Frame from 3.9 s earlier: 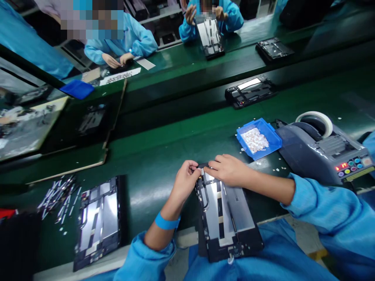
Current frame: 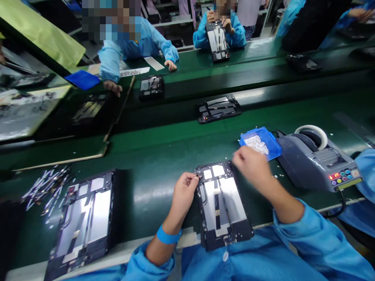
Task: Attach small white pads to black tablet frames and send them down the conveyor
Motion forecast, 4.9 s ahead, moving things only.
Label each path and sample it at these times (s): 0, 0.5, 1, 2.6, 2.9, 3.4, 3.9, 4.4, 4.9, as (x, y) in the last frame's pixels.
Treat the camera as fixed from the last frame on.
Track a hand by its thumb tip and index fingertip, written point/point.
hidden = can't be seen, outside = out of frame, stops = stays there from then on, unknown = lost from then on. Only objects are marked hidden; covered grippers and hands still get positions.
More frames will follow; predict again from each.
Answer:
black tablet frame: (221, 205) (222, 206) (223, 204) (221, 204) (222, 205) (218, 204) (218, 193) (224, 211) (221, 206)
left hand: (198, 176)/(197, 178) (199, 179)/(197, 180) (199, 178)/(197, 180) (189, 180)/(198, 174) (190, 174)/(195, 166) (202, 169)/(196, 170) (200, 165)/(194, 165) (231, 187)/(227, 179) (187, 181)/(188, 182)
right hand: (238, 154)/(238, 158) (202, 178)/(202, 180) (241, 154)/(240, 157) (207, 180)/(200, 179) (207, 179)/(200, 179) (267, 189)/(260, 186) (342, 182)/(339, 188) (236, 184)/(234, 188) (211, 173)/(204, 171)

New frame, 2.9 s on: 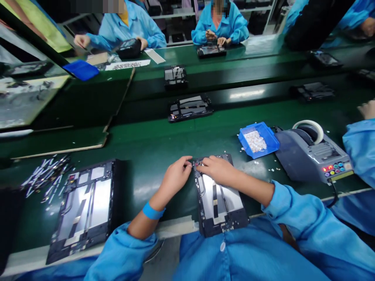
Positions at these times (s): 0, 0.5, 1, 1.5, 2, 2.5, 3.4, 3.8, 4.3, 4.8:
black tablet frame: (219, 195) (215, 194) (216, 185) (222, 199) (218, 196) stops
left hand: (189, 165)/(194, 158) (201, 161)/(195, 162) (199, 157)/(193, 157) (229, 176)/(225, 169) (186, 171)/(187, 173) (194, 177)/(198, 177) (194, 178)/(199, 176) (195, 166)/(196, 169) (198, 162)/(199, 166) (198, 162)/(198, 164)
right hand: (206, 171)/(199, 171) (263, 179)/(257, 176) (335, 174)/(332, 181) (234, 174)/(232, 178) (210, 165)/(203, 163) (209, 164)/(200, 159) (210, 165)/(202, 162) stops

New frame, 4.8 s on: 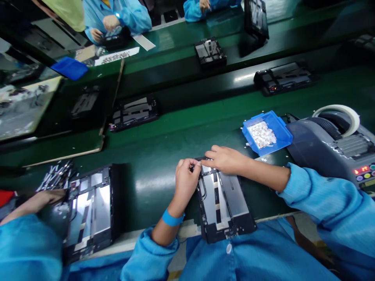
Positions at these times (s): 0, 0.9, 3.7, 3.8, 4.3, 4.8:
black tablet frame: (224, 198) (225, 196) (69, 217) stops
black tablet frame: (134, 113) (134, 113) (188, 203) (193, 203) hidden hidden
black tablet frame: (285, 78) (285, 78) (205, 86) (203, 102) (201, 188) (224, 196)
left hand: (198, 163)/(198, 165) (196, 161)/(194, 158) (183, 202)/(178, 182) (183, 199)/(176, 181) (177, 183)/(175, 167) (201, 205)/(192, 180)
right hand: (210, 164)/(203, 163) (212, 163)/(205, 162) (212, 80)/(214, 84) (220, 109)/(221, 110) (213, 274)/(209, 252) (238, 223)/(241, 185)

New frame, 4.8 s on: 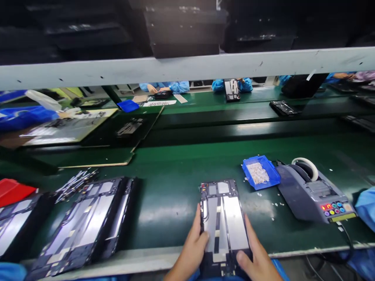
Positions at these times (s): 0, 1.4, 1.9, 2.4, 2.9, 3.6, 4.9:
left hand: (203, 230)/(197, 204) (214, 186)/(210, 187) (206, 193)/(207, 194) (207, 195)/(208, 196) (206, 192)/(202, 194) (207, 195)/(205, 197) (203, 196)/(203, 193)
right hand: (236, 250)/(240, 215) (207, 188)/(206, 189) (210, 192)/(207, 191) (213, 191)/(213, 195) (225, 188)/(224, 193) (224, 187)/(222, 189) (242, 179)/(238, 180)

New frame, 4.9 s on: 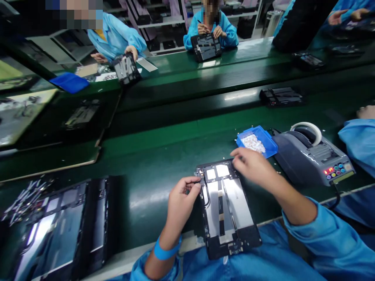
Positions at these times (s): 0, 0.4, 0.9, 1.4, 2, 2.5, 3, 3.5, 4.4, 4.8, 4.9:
left hand: (197, 183)/(197, 179) (192, 180)/(197, 176) (194, 181)/(200, 173) (195, 180)/(203, 174) (185, 177)/(194, 174) (196, 173)/(197, 166) unknown
right hand: (239, 157)/(234, 158) (208, 170)/(209, 176) (206, 169)/(209, 173) (213, 176)/(207, 175) (214, 178)/(203, 176) (241, 176)/(233, 172) (338, 177)/(331, 180) (287, 186)/(286, 192) (213, 173)/(205, 170) (213, 172)/(206, 168) (214, 171)/(205, 167)

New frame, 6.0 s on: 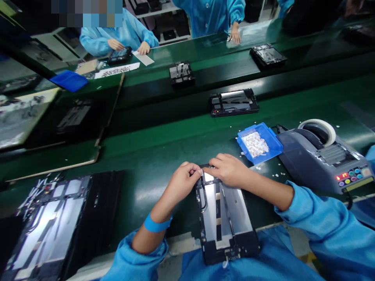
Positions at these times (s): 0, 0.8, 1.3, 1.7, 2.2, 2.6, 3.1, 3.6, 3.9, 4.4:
black tablet frame: (226, 213) (226, 213) (226, 214) (226, 213) (225, 214) (225, 213) (218, 216) (22, 258) stops
left hand: (200, 170)/(202, 175) (199, 170)/(200, 175) (198, 172)/(199, 173) (200, 170)/(197, 169) (200, 168)/(198, 167) (198, 172)/(194, 165) (188, 229)/(180, 200) outside (173, 197)/(180, 184) (198, 181)/(197, 178)
right hand: (212, 172)/(206, 171) (212, 172)/(206, 170) (212, 172)/(206, 171) (212, 172)/(205, 170) (213, 172)/(204, 169) (216, 172)/(206, 169) (234, 221)/(227, 201) (229, 187)/(223, 178) (229, 184)/(223, 177) (209, 177)/(201, 173)

